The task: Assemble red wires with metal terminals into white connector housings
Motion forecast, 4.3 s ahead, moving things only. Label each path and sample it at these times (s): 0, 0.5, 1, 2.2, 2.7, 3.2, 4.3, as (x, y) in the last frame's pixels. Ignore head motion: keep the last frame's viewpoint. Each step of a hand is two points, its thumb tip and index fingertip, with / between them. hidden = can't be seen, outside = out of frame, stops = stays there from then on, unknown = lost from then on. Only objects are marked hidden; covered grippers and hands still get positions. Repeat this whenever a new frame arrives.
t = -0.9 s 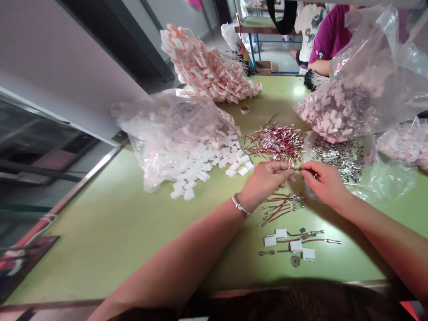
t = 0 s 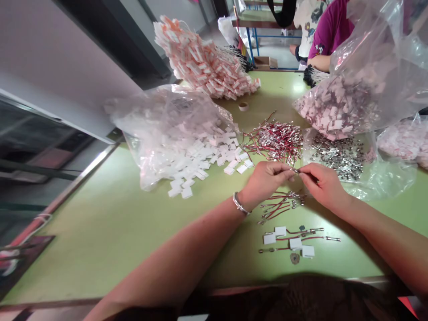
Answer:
red wire with metal terminals: (290, 170) (294, 185) (281, 189) hidden hidden hidden hidden
red wire with metal terminals: hidden hidden hidden (296, 180) (297, 178) (301, 172) hidden
small bunch of red wires: (281, 205) (281, 205) (281, 205) (281, 205) (281, 205) (284, 180) (274, 181)
left hand: (293, 172)/(294, 177) (295, 185)/(296, 186) (281, 157)/(284, 168) (292, 183)/(292, 189) unknown
right hand: (302, 175)/(298, 178) (299, 183)/(301, 193) (319, 160)/(318, 163) (305, 181)/(301, 189) (308, 179)/(306, 181) (320, 170)/(317, 176) (286, 191)/(287, 193)

